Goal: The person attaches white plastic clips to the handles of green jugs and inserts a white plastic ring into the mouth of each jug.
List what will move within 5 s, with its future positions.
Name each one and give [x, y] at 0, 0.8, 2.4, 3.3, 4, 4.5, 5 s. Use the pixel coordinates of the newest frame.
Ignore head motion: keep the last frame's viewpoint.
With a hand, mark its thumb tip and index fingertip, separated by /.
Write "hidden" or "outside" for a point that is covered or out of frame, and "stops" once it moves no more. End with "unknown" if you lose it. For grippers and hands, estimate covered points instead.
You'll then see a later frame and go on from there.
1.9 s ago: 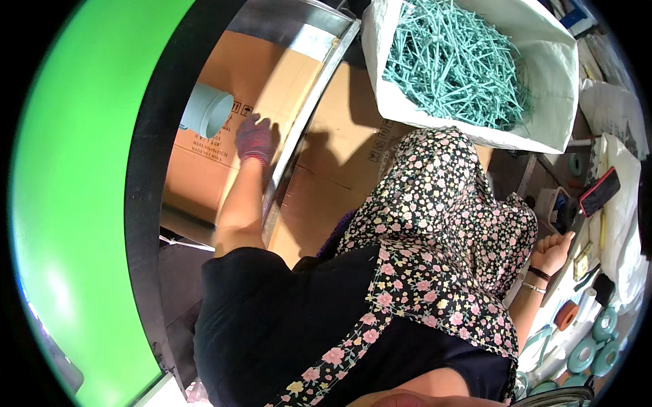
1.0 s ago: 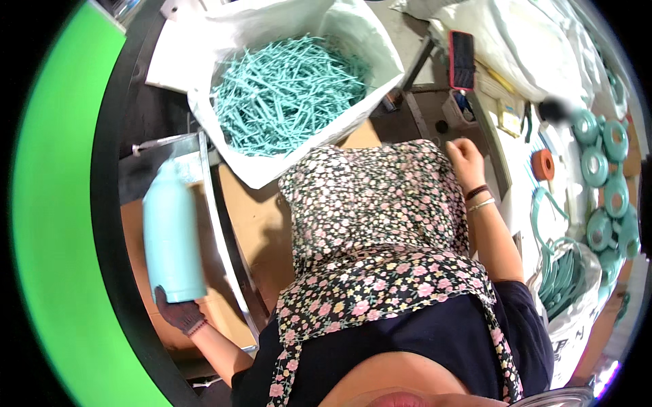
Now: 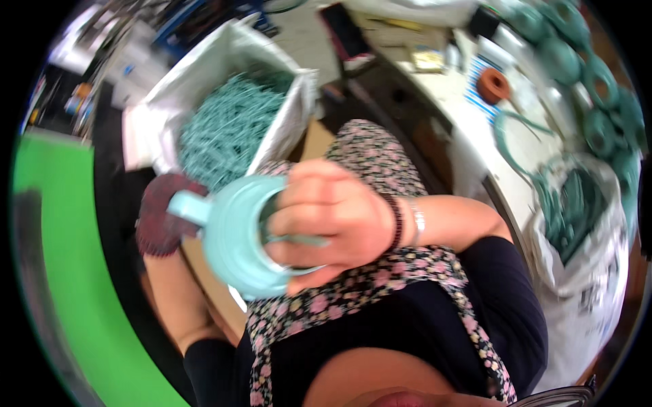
green plastic jug: [250, 234] [143, 91] [285, 179] [349, 161] [358, 184] [346, 156] [340, 137]
curved green plastic handle: [501, 130] [501, 130] [501, 130] [501, 130] [501, 130] [501, 130] [549, 80]
white plastic ring: hidden hidden hidden [344, 151] [379, 169] hidden hidden
left hand: [198, 233]/[192, 192] [114, 137]/[107, 129] [240, 208]/[224, 189] [347, 201]/[320, 155] [357, 222]/[364, 199] [315, 204]/[317, 170] [300, 130]/[280, 61]
right hand: [298, 282]/[284, 251] [521, 137]/[525, 128] outside [394, 165]/[381, 147] [416, 194]/[418, 187] [422, 161]/[415, 129] [520, 97]/[524, 106]

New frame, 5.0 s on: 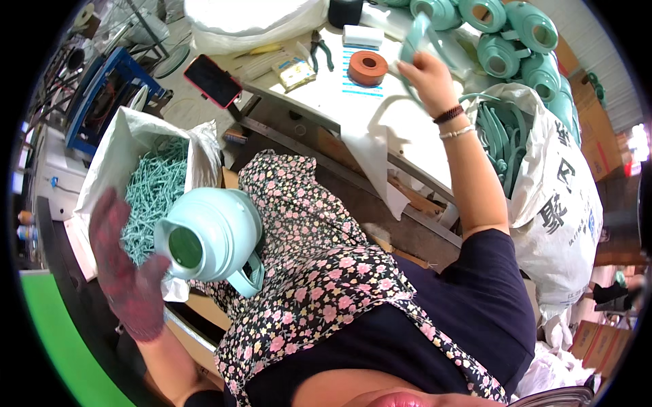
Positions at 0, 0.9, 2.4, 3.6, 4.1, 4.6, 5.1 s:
green plastic jug: [209, 234] [207, 245] hidden [571, 92] stops
curved green plastic handle: [416, 36] [149, 138] hidden hidden hidden hidden hidden
left hand: [174, 250]/[130, 198] [153, 213]/[151, 197] [167, 194]/[155, 184] [233, 178]/[226, 150] [221, 190]/[212, 163] [190, 247]/[173, 220] [199, 291]/[169, 267]
right hand: [393, 69]/[402, 74] [205, 159]/[205, 164] [589, 50]/[588, 42] [267, 342]/[145, 243] [187, 351]/[101, 228] [210, 366]/[120, 284] [189, 356]/[124, 286]

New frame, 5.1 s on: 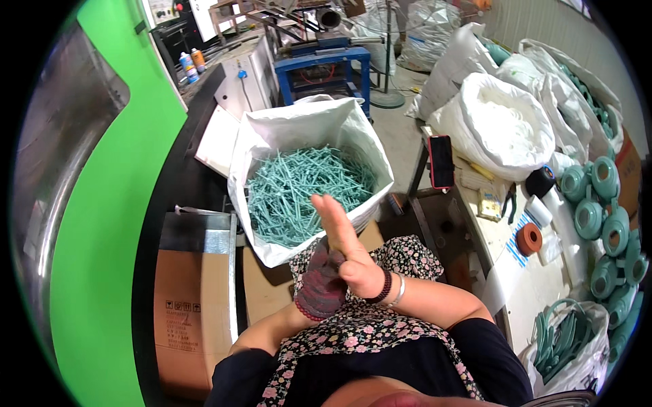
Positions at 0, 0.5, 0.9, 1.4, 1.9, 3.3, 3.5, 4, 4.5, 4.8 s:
left hand: [351, 256]/[342, 224] [333, 253]/[326, 224] [323, 262]/[297, 212] [324, 251]/[300, 214] [311, 238]/[307, 224] [254, 228]/[261, 216] [314, 257]/[307, 241] [333, 266]/[325, 246] stops
right hand: [348, 274]/[326, 196] [396, 171]/[319, 164] [383, 175]/[308, 178] [359, 181]/[295, 185] [360, 205]/[292, 196] [381, 195]/[387, 184] [427, 167]/[455, 155] [430, 161]/[460, 148] [430, 159]/[460, 146] [438, 160]/[463, 153]

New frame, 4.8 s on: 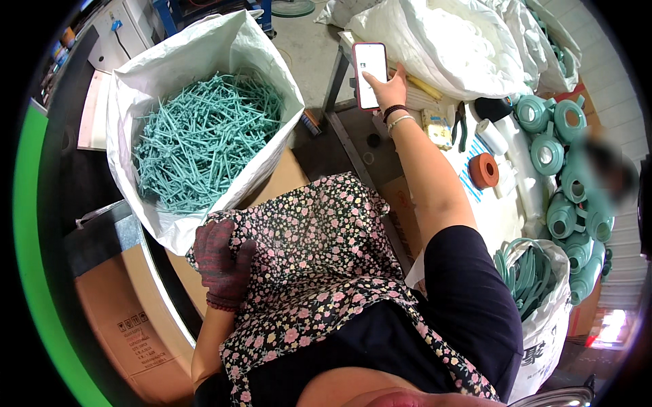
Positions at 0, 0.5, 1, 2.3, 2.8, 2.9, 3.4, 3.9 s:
left hand: [249, 244]/[231, 225] [249, 244]/[233, 225] [252, 247]/[233, 227] [254, 248]/[233, 229] [254, 250]/[234, 230] [254, 250]/[234, 231] [177, 260]/[169, 252] [162, 296]/[146, 293]
right hand: [363, 74]/[397, 65] [370, 66]/[380, 69] [381, 64]/[382, 70] [351, 76]/[390, 72] [352, 75]/[387, 72] [351, 74]/[386, 72] [345, 101]/[378, 82] [383, 157]/[389, 163]

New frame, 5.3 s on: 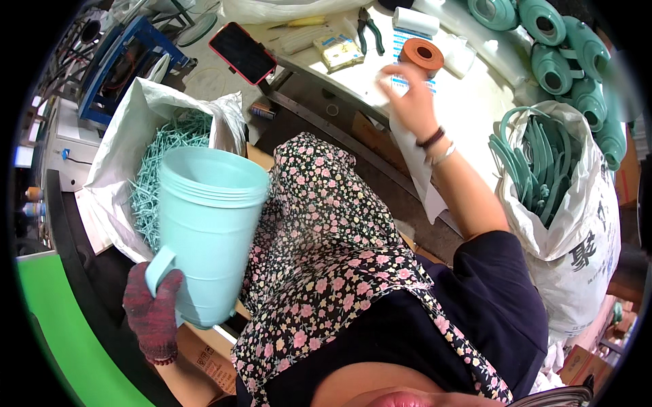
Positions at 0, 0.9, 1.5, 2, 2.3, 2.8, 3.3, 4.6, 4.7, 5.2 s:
green plastic jug: [209, 234] [231, 195] [230, 211] [179, 260] [168, 269] [164, 281] [145, 342] [143, 240] [138, 253] [52, 239]
orange tape roll: [421, 57] [421, 43] [420, 59] stops
strip of blue and white labels: [416, 137] [420, 112] [425, 111] [413, 114] stops
small blue and white sticker: hidden hidden hidden [404, 129] [252, 194] [233, 195] [238, 263] hidden hidden hidden
green plastic sprue stick: hidden hidden hidden hidden hidden hidden hidden [232, 181] [234, 187] [233, 134]
left hand: [180, 275]/[164, 264] [229, 266]/[228, 252] [252, 261]/[247, 241] [262, 263]/[254, 249] [274, 261]/[264, 243] [280, 264]/[264, 246] [201, 321]/[180, 296] [183, 283]/[155, 263] [191, 285]/[163, 267] [183, 255]/[163, 240]
right hand: [375, 93]/[379, 79] [416, 50]/[422, 39] [416, 134]/[420, 117] [402, 141]/[402, 137] [262, 184]/[264, 183] [229, 196]/[243, 190] [269, 196]/[255, 192] [232, 180]/[217, 130] [237, 195]/[221, 149] [227, 145]/[227, 130]

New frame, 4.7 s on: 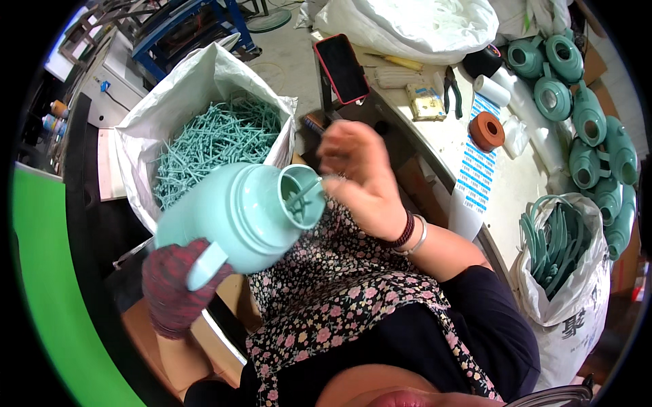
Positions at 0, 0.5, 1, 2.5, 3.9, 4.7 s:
green plastic jug: [239, 217] [230, 182] [107, 172] [326, 273] [297, 246] [298, 250]
curved green plastic handle: [540, 200] [540, 200] hidden hidden [540, 197] [520, 143]
green plastic sprue stick: [306, 192] [316, 144] hidden hidden hidden hidden
left hand: [222, 270]/[201, 242] [222, 237]/[213, 215] [111, 240]/[96, 236] [325, 315]/[310, 284] [269, 287]/[255, 273] [240, 115]/[228, 49]
right hand: [320, 200]/[318, 153] [308, 151]/[310, 137] [424, 18]/[426, 15] [376, 296]/[358, 290] [520, 198]/[528, 200] [499, 156]/[522, 65]

